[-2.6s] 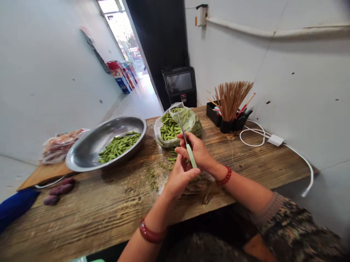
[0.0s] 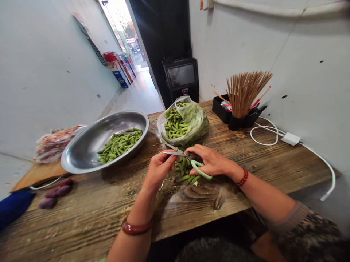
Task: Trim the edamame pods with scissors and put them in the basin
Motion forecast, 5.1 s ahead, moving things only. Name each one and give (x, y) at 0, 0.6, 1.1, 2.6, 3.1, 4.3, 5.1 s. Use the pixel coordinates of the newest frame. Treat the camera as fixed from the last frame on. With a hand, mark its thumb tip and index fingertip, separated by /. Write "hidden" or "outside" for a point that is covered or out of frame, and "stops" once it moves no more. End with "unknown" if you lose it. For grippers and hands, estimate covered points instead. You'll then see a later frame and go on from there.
left hand: (178, 156)/(179, 154) (178, 157)/(178, 158) (176, 157)/(177, 157) (176, 156)/(175, 152) (175, 156)/(175, 154) (176, 164)/(178, 163) (174, 155)/(175, 151)
right hand: (192, 174)/(186, 153) (191, 175)/(187, 155) (191, 174)/(186, 156) (190, 174)/(186, 153) (190, 172)/(186, 154) (191, 165)/(187, 150) (192, 171)/(186, 152)

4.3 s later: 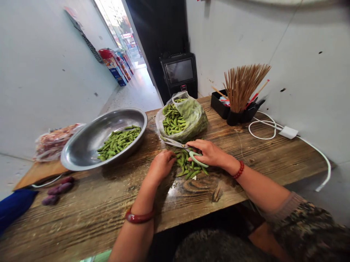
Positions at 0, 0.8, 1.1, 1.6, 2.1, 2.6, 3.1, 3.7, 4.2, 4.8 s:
left hand: (174, 159)/(177, 159) (172, 150)/(174, 147) (175, 153)/(177, 151) (174, 153)/(175, 152) (174, 155)/(174, 153) (174, 153)/(168, 152) (167, 147)/(167, 146) (170, 148)/(168, 151) stops

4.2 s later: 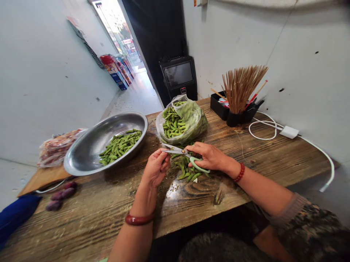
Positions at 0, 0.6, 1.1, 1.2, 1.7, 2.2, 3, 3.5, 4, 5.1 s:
small bunch of green edamame pods: (165, 154) (164, 154) (162, 156) (162, 159) (164, 157) (165, 154) (163, 156) (166, 157) (166, 157) (165, 161)
left hand: (170, 151)/(168, 154) (168, 149)/(167, 153) (163, 149)/(162, 154) (167, 150)/(166, 153) (185, 163)/(185, 162) (174, 153)/(171, 154) (173, 154)/(170, 153) (178, 157)/(176, 155) (178, 157)/(176, 154) (172, 152)/(170, 153)

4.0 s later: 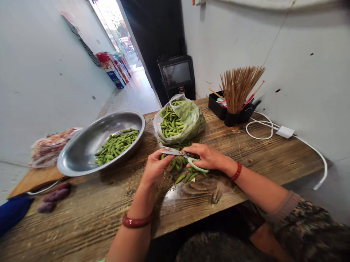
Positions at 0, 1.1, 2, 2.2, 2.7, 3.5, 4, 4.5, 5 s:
left hand: (175, 156)/(174, 154) (169, 151)/(167, 153) (168, 150)/(165, 151) (160, 147)/(159, 152) (176, 162)/(173, 164) (168, 151)/(168, 152) (173, 153)/(172, 152) (174, 155)/(174, 152) (170, 152)/(166, 153)

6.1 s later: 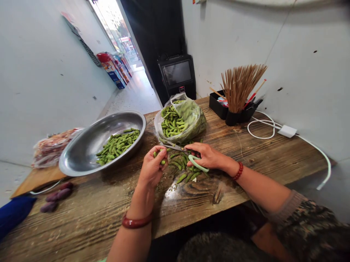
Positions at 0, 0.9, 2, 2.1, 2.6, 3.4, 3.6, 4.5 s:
left hand: (169, 150)/(166, 152) (177, 158)/(176, 160) (168, 152)/(167, 149) (167, 151)/(167, 147) (172, 152)/(171, 151) (173, 153)/(174, 151) (172, 153)/(174, 151) (167, 150)/(163, 148)

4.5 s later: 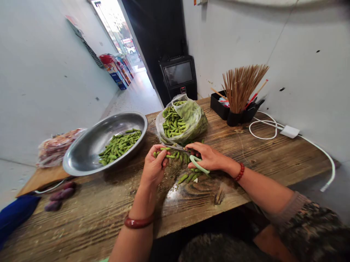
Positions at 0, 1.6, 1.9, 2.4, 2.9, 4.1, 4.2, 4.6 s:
single green edamame pod: hidden hidden hidden (172, 151) (168, 151) (168, 153) (168, 153) (164, 148)
left hand: (168, 150)/(165, 149) (124, 139)/(125, 137) (171, 154)/(171, 156) (175, 154)/(172, 152) (174, 152)/(174, 150) (175, 155)/(176, 152) (176, 155)/(175, 152) (168, 151)/(165, 150)
right hand: (189, 167)/(185, 150) (189, 158)/(187, 147) (190, 156)/(187, 144) (189, 157)/(186, 144) (189, 170)/(184, 152) stops

